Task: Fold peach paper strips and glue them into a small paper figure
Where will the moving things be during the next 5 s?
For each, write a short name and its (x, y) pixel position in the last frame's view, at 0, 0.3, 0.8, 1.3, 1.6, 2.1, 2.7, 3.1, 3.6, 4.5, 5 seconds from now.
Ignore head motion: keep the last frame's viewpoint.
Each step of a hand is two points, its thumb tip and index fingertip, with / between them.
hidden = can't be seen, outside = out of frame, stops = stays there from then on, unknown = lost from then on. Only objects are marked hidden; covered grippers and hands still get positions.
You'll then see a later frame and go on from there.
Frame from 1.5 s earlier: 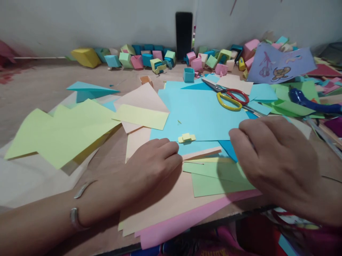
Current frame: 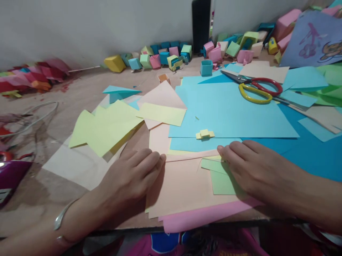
folded peach paper strip: (193, 156) (193, 155) (193, 155) (195, 155) (194, 155) (194, 155) (190, 155) (188, 155) (165, 160) (189, 155) (195, 155)
left hand: (156, 168)/(166, 163) (158, 161)/(163, 161) (166, 155)/(163, 159) (170, 157)/(170, 159) (165, 157)/(167, 159) (160, 165)/(166, 163) (151, 172)/(153, 166) (137, 168)/(144, 162) (227, 226)/(214, 156) (157, 186)/(149, 149) (177, 160)/(173, 159)
right hand: (239, 170)/(232, 168) (238, 170)/(233, 169) (240, 172)/(235, 171) (239, 171)/(232, 169) (240, 172)/(230, 167) (240, 172)/(231, 168) (240, 173)/(231, 169) (240, 172)/(235, 172) (235, 171)/(231, 169) (240, 171)/(234, 172) (234, 161)/(231, 165)

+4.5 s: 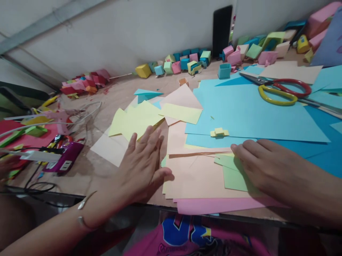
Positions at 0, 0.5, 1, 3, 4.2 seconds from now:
folded peach paper strip: (202, 151) (208, 150) (223, 157) (195, 95) (167, 112)
left hand: (173, 172)/(168, 140) (192, 152)/(188, 151) (210, 150)/(211, 156) (197, 133)/(196, 134) (212, 108)/(212, 121)
right hand: (254, 170)/(248, 171) (248, 159)/(244, 163) (232, 162)/(236, 167) (231, 114)/(220, 104) (217, 117)/(216, 113)

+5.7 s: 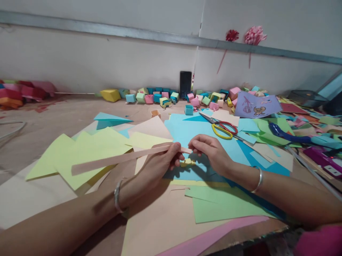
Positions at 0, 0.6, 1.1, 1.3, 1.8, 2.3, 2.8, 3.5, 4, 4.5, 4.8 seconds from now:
folded peach paper strip: (134, 156) (147, 135) (150, 128) (153, 130) (155, 127) (159, 126) (159, 123) (171, 119) (170, 118) (165, 117) (171, 116)
left hand: (182, 142)/(183, 160) (187, 150)/(180, 166) (187, 150)/(185, 158) (186, 149)/(184, 156) (188, 152)/(184, 163) (192, 156)/(190, 159) (193, 159)/(192, 156) (191, 160)/(187, 158) (190, 156)/(188, 158) stops
right hand: (193, 143)/(191, 150) (187, 153)/(188, 159) (188, 155)/(187, 161) (195, 150)/(188, 149) (190, 161)/(185, 164) (187, 160)/(187, 162) (187, 158)/(190, 151) (186, 158)/(192, 155) (187, 155)/(188, 152) stops

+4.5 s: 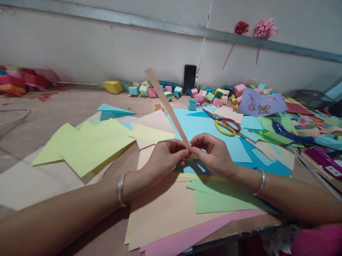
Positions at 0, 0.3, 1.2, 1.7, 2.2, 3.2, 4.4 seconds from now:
folded peach paper strip: (169, 110) (175, 109) (178, 109) (195, 120) (190, 121) (182, 132) (178, 110)
left hand: (193, 152)/(192, 153) (193, 151)/(192, 154) (191, 150)/(188, 152) (188, 148)/(188, 147) (190, 150)/(189, 149) (189, 148)/(188, 150) (193, 149)/(191, 154)

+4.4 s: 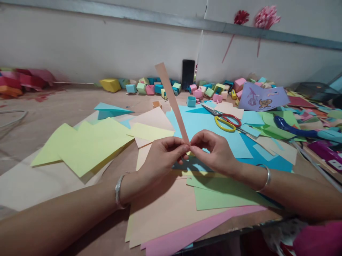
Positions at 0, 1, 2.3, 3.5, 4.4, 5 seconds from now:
folded peach paper strip: (175, 107) (203, 198) (199, 195) (184, 195) (185, 193) (185, 196)
left hand: (191, 146)/(189, 152) (190, 151)/(189, 150) (194, 151)/(190, 155) (193, 148)/(190, 154) (193, 153)/(191, 155) (193, 153)/(193, 159)

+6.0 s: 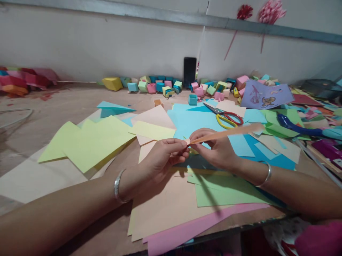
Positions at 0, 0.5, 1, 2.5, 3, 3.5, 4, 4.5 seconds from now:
folded peach paper strip: (224, 134) (208, 115) (220, 121) (191, 114) (213, 158) (192, 180) stops

